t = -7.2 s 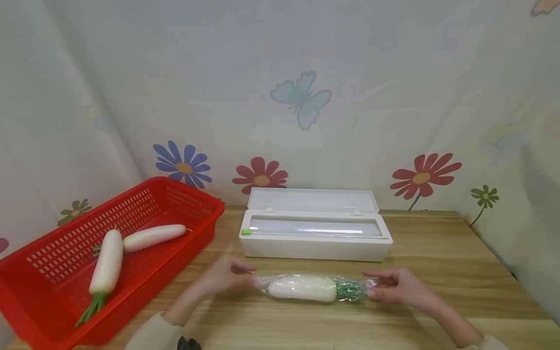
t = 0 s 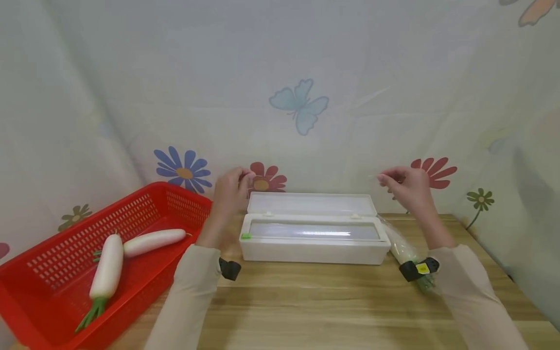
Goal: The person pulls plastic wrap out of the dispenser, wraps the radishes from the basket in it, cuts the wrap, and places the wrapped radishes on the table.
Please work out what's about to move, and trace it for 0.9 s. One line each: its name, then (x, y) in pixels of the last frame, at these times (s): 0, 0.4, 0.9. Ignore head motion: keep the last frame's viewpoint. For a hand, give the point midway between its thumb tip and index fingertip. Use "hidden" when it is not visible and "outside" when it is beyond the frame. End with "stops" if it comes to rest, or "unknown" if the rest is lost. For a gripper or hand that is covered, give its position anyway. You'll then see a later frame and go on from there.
sheet of clear plastic wrap: (315, 202) (316, 189) hidden
left hand: (249, 176) (245, 152) unknown
right hand: (371, 176) (381, 153) unknown

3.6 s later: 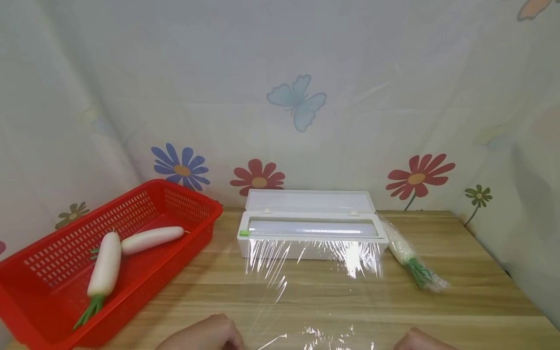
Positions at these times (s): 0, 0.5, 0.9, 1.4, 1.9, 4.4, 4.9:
left hand: outside outside outside outside (207, 291) unknown

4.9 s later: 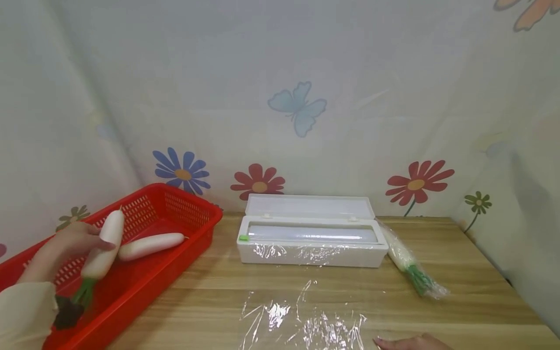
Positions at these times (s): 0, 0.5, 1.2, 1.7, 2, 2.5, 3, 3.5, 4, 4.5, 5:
thick white radish with green leaves: hidden hidden (181, 219) (244, 253) (275, 275) (316, 301) (315, 314) (315, 313) (315, 331) (311, 343) (311, 301)
sheet of clear plastic wrap: (311, 302) (311, 302) (310, 302) (311, 303) (311, 303) (312, 316) (316, 295) (327, 293) (320, 294) (312, 298) (312, 285)

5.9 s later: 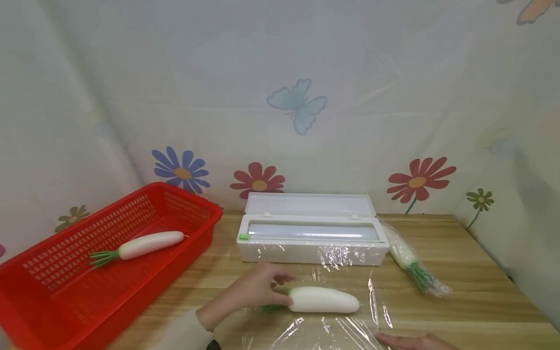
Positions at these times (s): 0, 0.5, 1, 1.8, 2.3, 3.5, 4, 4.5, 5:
sheet of clear plastic wrap: (313, 285) (313, 293) (313, 293) (313, 293) (313, 291) (317, 277) stops
left hand: (289, 288) (249, 318) (250, 335) (244, 336) (239, 333) (247, 276) (250, 257) stops
right hand: (374, 346) (374, 347) (373, 346) (377, 335) (391, 342) (379, 274) (372, 255) (367, 259) (366, 256)

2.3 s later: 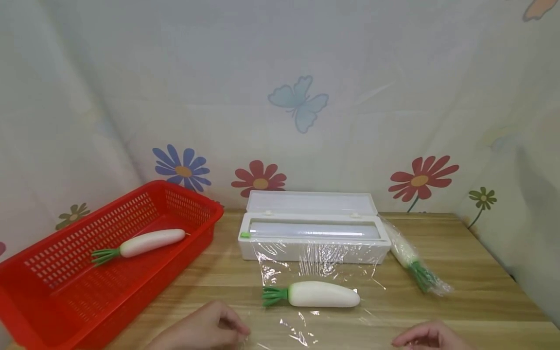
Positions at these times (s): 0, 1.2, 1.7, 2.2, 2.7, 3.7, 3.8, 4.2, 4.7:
sheet of clear plastic wrap: (315, 290) (319, 275) (318, 271) stops
left hand: (240, 332) (249, 274) (251, 255) (257, 257) (254, 258) (260, 265) (260, 265) (261, 266) (260, 260)
right hand: (393, 341) (381, 273) (373, 254) (368, 258) (368, 255) (362, 268) (362, 268) (362, 269) (359, 265)

